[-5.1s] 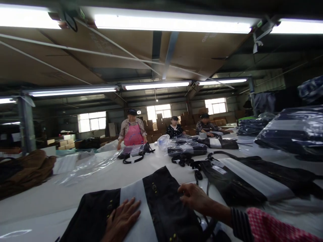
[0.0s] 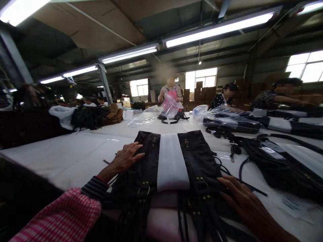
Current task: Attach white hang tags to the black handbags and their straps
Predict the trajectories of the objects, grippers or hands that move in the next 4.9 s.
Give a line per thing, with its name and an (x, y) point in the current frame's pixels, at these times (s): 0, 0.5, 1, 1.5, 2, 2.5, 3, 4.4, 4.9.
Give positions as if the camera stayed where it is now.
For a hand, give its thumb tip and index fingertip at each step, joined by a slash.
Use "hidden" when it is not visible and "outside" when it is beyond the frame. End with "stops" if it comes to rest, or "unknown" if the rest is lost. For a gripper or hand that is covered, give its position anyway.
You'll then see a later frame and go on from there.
black handbag with white foam band: (171, 165) (171, 167) (172, 165) (164, 168) (161, 169) (160, 166) (161, 164) (168, 159) (172, 152)
left hand: (143, 154)/(143, 147) (134, 170)/(129, 159) (135, 169)/(130, 156) (129, 175)/(120, 162) (125, 218)/(130, 193) (170, 209)/(170, 175) (169, 177)/(173, 173) (161, 130)/(154, 135) (129, 118)/(131, 126)
right hand: (224, 192)/(218, 181) (201, 200)/(193, 181) (190, 199)/(173, 178) (192, 176)/(178, 170) (191, 183)/(173, 173) (182, 169)/(181, 171) (185, 167)/(180, 168) (184, 172)/(189, 177) (234, 135)/(226, 134)

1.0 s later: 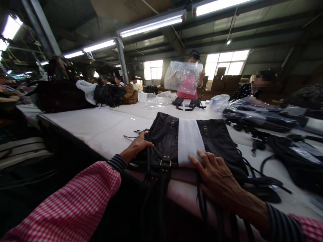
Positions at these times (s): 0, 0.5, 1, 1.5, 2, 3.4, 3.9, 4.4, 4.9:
black handbag with white foam band: (190, 147) (184, 147) (181, 147) (181, 144) (182, 142) (185, 140) (203, 132) (200, 162) (194, 171)
left hand: (153, 144)/(149, 133) (152, 147)/(142, 135) (149, 179)/(154, 161) (190, 181)/(192, 153) (190, 155)/(192, 153) (180, 112)/(172, 116) (162, 91)/(159, 101) unknown
right hand: (205, 178)/(191, 157) (211, 159)/(197, 151) (209, 164)/(192, 153) (202, 151)/(200, 153) (206, 150)/(200, 150) (203, 154)/(206, 160) (284, 123)/(269, 122) (208, 124)/(201, 117) (200, 136)/(195, 132)

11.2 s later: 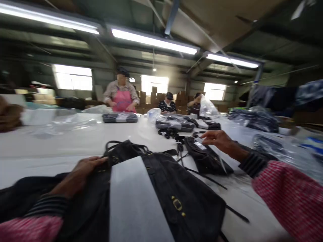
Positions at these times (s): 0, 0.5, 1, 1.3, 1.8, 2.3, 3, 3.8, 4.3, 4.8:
black handbag with white foam band: hidden (117, 214) (111, 217) (110, 224) (123, 231) (121, 230) (124, 220) (119, 220) (109, 216) (109, 216)
white paper hang tag: hidden hidden hidden hidden (137, 171) (142, 179) (143, 176) (139, 177) (110, 169) (109, 174)
right hand: (202, 143)/(201, 140) (124, 164)/(124, 167) (111, 165)/(116, 166) (112, 165)/(114, 166) (119, 170)/(120, 168) (113, 175)/(122, 175) (125, 171)/(125, 170) (129, 170)/(129, 174) (108, 158)/(112, 161) (101, 159)/(108, 162)

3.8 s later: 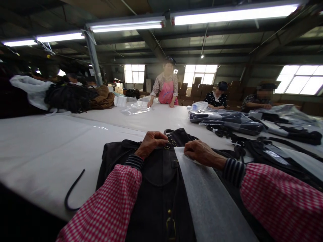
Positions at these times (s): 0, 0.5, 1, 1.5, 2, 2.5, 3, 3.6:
black handbag with white foam band: (184, 192) (176, 184) (176, 184) (176, 184) (176, 184) (176, 184) (176, 184) (181, 191)
white paper hang tag: (198, 163) (173, 147) (174, 151) (174, 153) (177, 154) (175, 154) (177, 155) (174, 152)
left hand: (169, 142)/(168, 139) (169, 137)/(170, 140) (171, 139)/(171, 143) (169, 141)/(170, 144) (170, 141)/(171, 145) (169, 139)/(168, 144) (171, 140)/(169, 145) (167, 139)/(165, 143)
right hand: (187, 153)/(187, 157) (173, 137)/(175, 141) (168, 136)/(172, 140) (168, 138)/(170, 141) (169, 139)/(172, 142) (166, 138)/(170, 140) (167, 139)/(171, 141) (177, 160)/(178, 154)

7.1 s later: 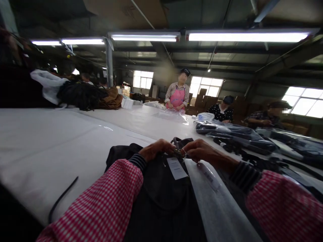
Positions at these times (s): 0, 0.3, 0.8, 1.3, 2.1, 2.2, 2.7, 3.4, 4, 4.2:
black handbag with white foam band: (187, 198) (188, 194) (185, 195) (185, 195) (181, 193) (182, 192) (183, 194) (181, 192) (181, 190) (180, 187)
small tag in clear plastic sleeve: (208, 176) (208, 177) (203, 174) (199, 172) (192, 168) (193, 168) (194, 168) hidden hidden hidden
left hand: (176, 148)/(177, 151) (180, 150)/(173, 154) (177, 146)/(171, 151) (172, 154)/(176, 152) (177, 154)/(175, 156) (177, 153)/(177, 155) (177, 154)/(178, 153) (174, 155)/(178, 154) stops
right hand: (190, 155)/(182, 156) (183, 155)/(182, 156) (179, 142)/(178, 145) (178, 148)/(178, 151) (178, 147)/(176, 149) (178, 147)/(176, 148) (180, 150)/(177, 150) (179, 153)/(178, 154) stops

